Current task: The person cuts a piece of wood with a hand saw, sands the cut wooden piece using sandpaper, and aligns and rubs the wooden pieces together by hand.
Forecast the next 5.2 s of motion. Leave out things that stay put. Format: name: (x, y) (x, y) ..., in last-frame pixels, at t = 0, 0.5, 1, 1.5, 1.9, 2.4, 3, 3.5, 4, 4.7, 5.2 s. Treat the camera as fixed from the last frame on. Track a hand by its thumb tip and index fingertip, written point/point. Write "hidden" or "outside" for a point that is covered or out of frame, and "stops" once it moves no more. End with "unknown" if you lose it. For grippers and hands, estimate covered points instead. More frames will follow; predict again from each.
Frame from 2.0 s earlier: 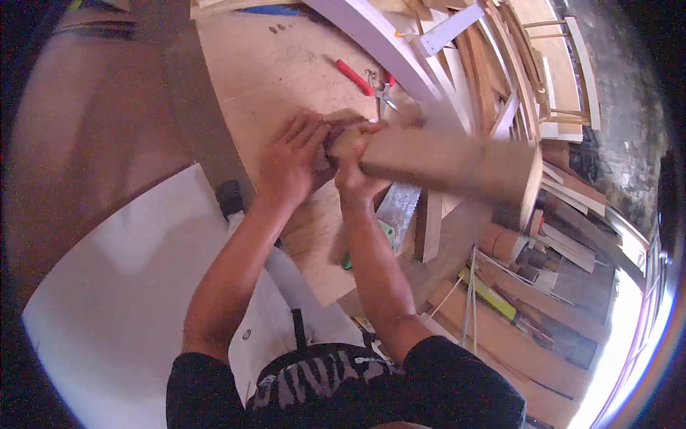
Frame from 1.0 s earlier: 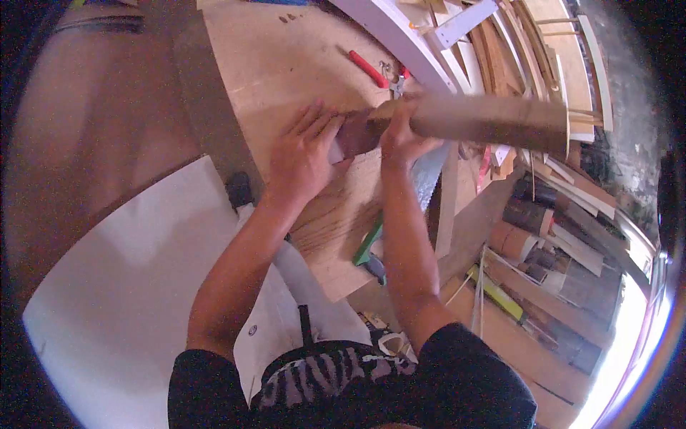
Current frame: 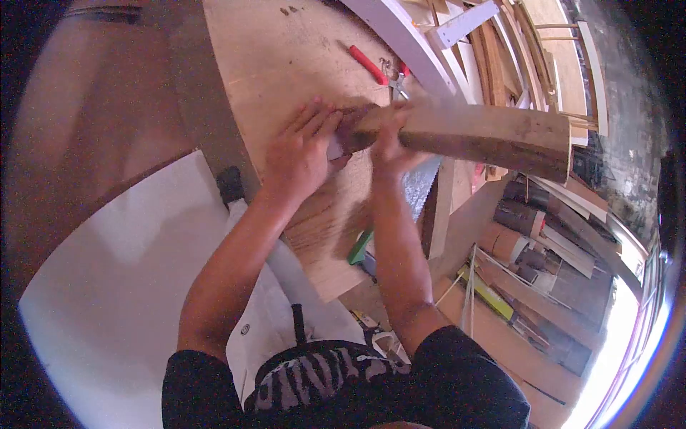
long brown wooden block: (459, 133) (462, 129) (451, 160) (490, 150) (568, 231) (582, 250) (576, 185) (542, 48) outside outside outside
reddish-brown sandpaper: (347, 130) (354, 127) (346, 122) (362, 127) (356, 129) (475, 121) (575, 143) outside outside outside hidden
small white wooden block: (336, 147) (337, 145) (335, 144) (357, 132) (351, 132) (469, 124) (573, 147) outside outside outside hidden
left hand: (339, 155)/(334, 113) (337, 149)/(336, 109) (342, 150)/(336, 110) (345, 150)/(339, 108) (338, 159)/(336, 111) (443, 162)/(447, 79) (543, 189)/(590, 116) outside outside outside unknown
right hand: (397, 121)/(419, 102) (411, 115)/(416, 102) (387, 120)/(412, 108) (448, 131)/(459, 123) (566, 217)/(555, 193) (594, 247)/(583, 220) (577, 178)/(547, 165) outside/(488, 11) outside outside unknown

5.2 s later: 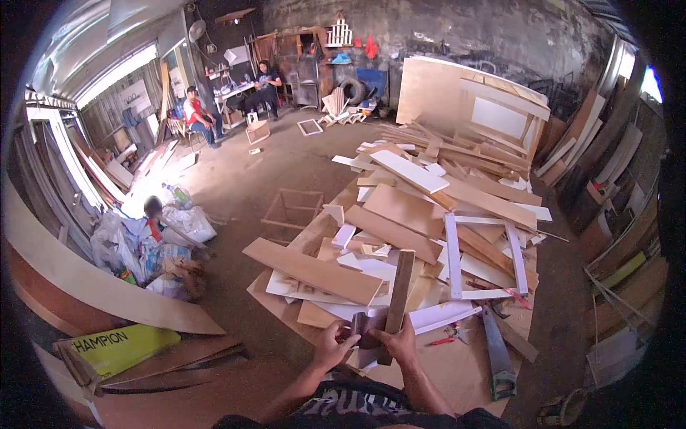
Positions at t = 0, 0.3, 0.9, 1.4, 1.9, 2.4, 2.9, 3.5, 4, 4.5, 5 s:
long brown wooden block: (397, 306) (366, 294) (334, 275) (357, 291) (423, 323) (465, 335) (483, 343) (512, 343) (520, 347) (502, 337) (475, 347)
reddish-brown sandpaper: (367, 328) (338, 317) (310, 297) (330, 304) (381, 335) (431, 360) (442, 361) (462, 362) (465, 366) (465, 367) (456, 374)
small white wooden block: (370, 339) (336, 325) (310, 306) (328, 317) (376, 345) (425, 369) (439, 366) (461, 368) (465, 370) (465, 369) (459, 381)
left hand: (359, 336)/(351, 326) (329, 324)/(322, 315) (300, 303)/(302, 297) (321, 307)/(322, 303) (376, 335)/(373, 332) (430, 359)/(422, 352) (442, 361)/(435, 357) (460, 365)/(454, 361) (466, 379)/(458, 370) (466, 381)/(459, 372) (456, 380)/(448, 371)
right hand: (371, 331)/(390, 315) (340, 319)/(359, 304) (309, 298)/(331, 285) (335, 313)/(359, 302) (400, 342)/(418, 335) (446, 356)/(465, 341) (466, 364)/(487, 352) (497, 365)/(511, 353) (510, 373)/(521, 355) (486, 361)/(492, 348) (459, 368)/(463, 354)

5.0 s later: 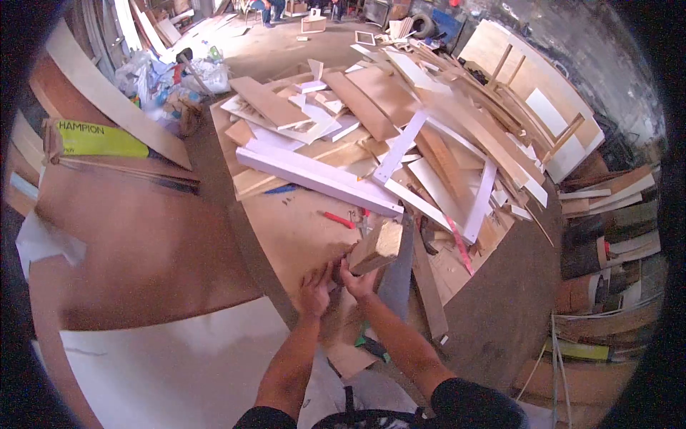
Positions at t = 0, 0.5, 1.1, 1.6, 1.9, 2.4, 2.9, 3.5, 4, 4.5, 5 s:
long brown wooden block: (370, 252) (351, 237) (384, 228) (368, 243) (364, 252) (366, 237) (347, 212) (356, 221) (347, 217) (348, 191) (357, 216)
reddish-brown sandpaper: (334, 275) (331, 280) (337, 273) (334, 274) (331, 273) (318, 259) (312, 258) stops
small white wooden block: (333, 285) (331, 286) (332, 282) (332, 283) (327, 273) (319, 255) (314, 263) (316, 246) (316, 263) (317, 266) (313, 245)
left hand: (330, 282)/(327, 262) (333, 287)/(325, 265) (338, 283)/(325, 263) (334, 283)/(325, 264) (333, 282)/(323, 264) (320, 275)/(302, 261) stops
right hand: (337, 263)/(352, 249) (333, 265)/(345, 250) (348, 250)/(353, 241) (350, 259)/(355, 249) (345, 264)/(351, 247) (328, 258)/(334, 244) (315, 243)/(322, 225) (316, 243)/(323, 228) (316, 250)/(317, 237) (314, 237)/(323, 216) (323, 249)/(327, 230)

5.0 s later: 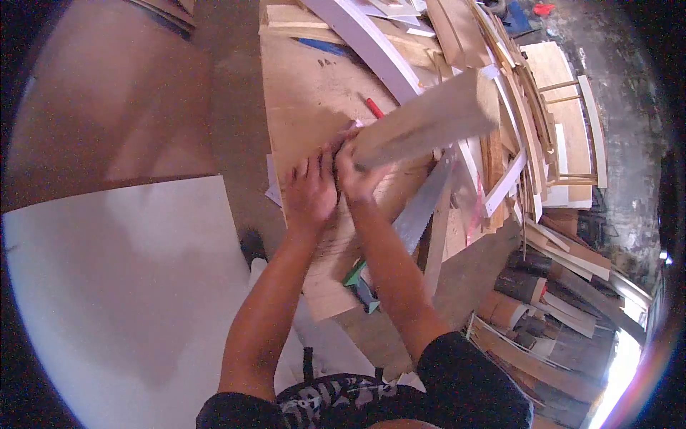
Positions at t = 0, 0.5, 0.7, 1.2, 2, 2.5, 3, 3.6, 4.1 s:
long brown wooden block: (420, 124) (420, 123) (430, 124) (420, 134) (428, 124) (434, 128) (424, 158) (432, 112) (424, 156)
small white wooden block: (347, 133) (343, 136) (340, 156) (349, 134) (340, 158) (340, 158) (351, 135) (339, 161) (353, 134)
right hand: (359, 143)/(368, 123) (352, 139)/(364, 124) (361, 134)/(374, 122) (351, 141)/(368, 126) (380, 142)/(365, 119) (349, 127)/(376, 110) (368, 154)/(381, 134) (356, 133)/(370, 117) (354, 159)/(365, 138)

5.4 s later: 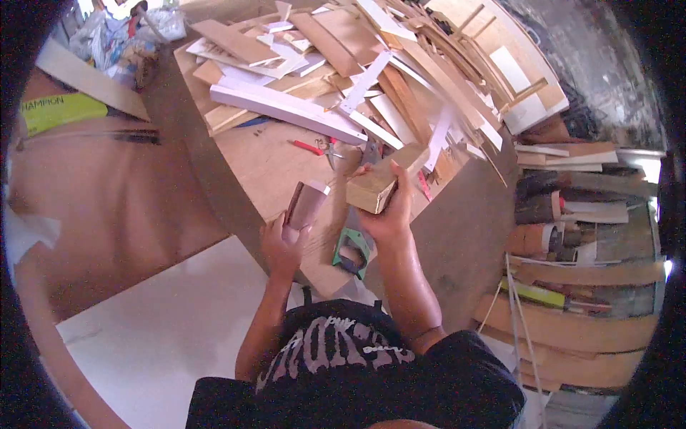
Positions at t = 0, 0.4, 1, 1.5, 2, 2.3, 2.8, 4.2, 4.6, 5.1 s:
long brown wooden block: (388, 177) (379, 189) (410, 186) (411, 194) (375, 188) (313, 196) (304, 203) (323, 215) stops
reddish-brown sandpaper: (307, 205) (323, 222) (361, 240) (368, 246) (312, 219) (299, 205) (332, 171) (263, 98) (236, 50) (223, 8)
small white wooden block: (304, 211) (320, 229) (360, 248) (366, 253) (310, 225) (297, 210) (330, 176) (274, 112) (241, 61) (229, 19)
left hand: (305, 230)/(283, 214) (327, 252)/(300, 233) (377, 270)/(341, 253) (382, 273)/(351, 261) (320, 243)/(292, 229) (305, 231)/(276, 212) (338, 200)/(310, 173) (238, 103)/(244, 85) (221, 50)/(222, 40) (198, 10)/outside
right hand: (396, 163)/(377, 162) (411, 182)/(384, 181) (441, 188)/(415, 193) (442, 196)/(419, 202) (368, 205)/(375, 202) (322, 229)/(347, 213) (314, 210)/(331, 193) (266, 113)/(277, 108) (234, 56)/(247, 59) (223, 13)/(239, 17)

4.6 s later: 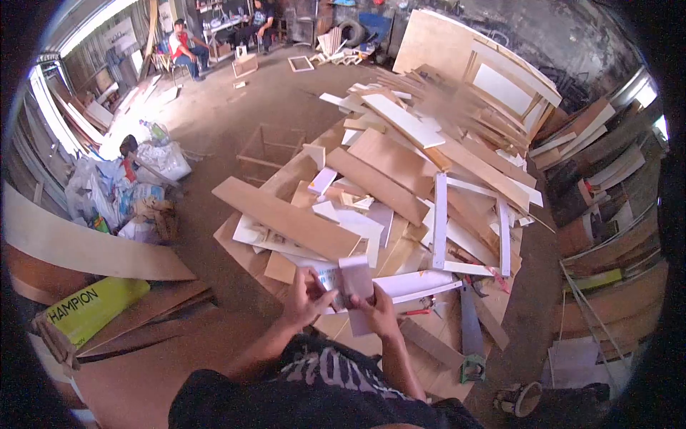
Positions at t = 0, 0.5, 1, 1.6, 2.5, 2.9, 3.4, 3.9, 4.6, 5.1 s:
reddish-brown sandpaper: (345, 282) (311, 246) (324, 263) (315, 269) (305, 260) (306, 275) (373, 306) (412, 333) (343, 310) (331, 304)
small white wooden block: (359, 295) (328, 259) (330, 276) (318, 285) (317, 295) (349, 319) (409, 313) (414, 323) stops
left hand: (329, 289)/(318, 271) (277, 255)/(278, 225) (284, 263)/(295, 251) (307, 275)/(308, 266) (320, 266)/(311, 254) (316, 271)/(305, 267) (385, 318)/(362, 296) (421, 347)/(408, 320) (342, 315)/(332, 298) (314, 302)/(314, 294)
right hand: (353, 296)/(358, 285) (319, 257)/(331, 244) (326, 274)/(334, 260) (322, 277)/(326, 264) (311, 300)/(330, 271) (356, 331)/(363, 311) (411, 322)/(417, 310) (419, 333)/(425, 323) (350, 315)/(357, 299) (334, 303)/(341, 292)

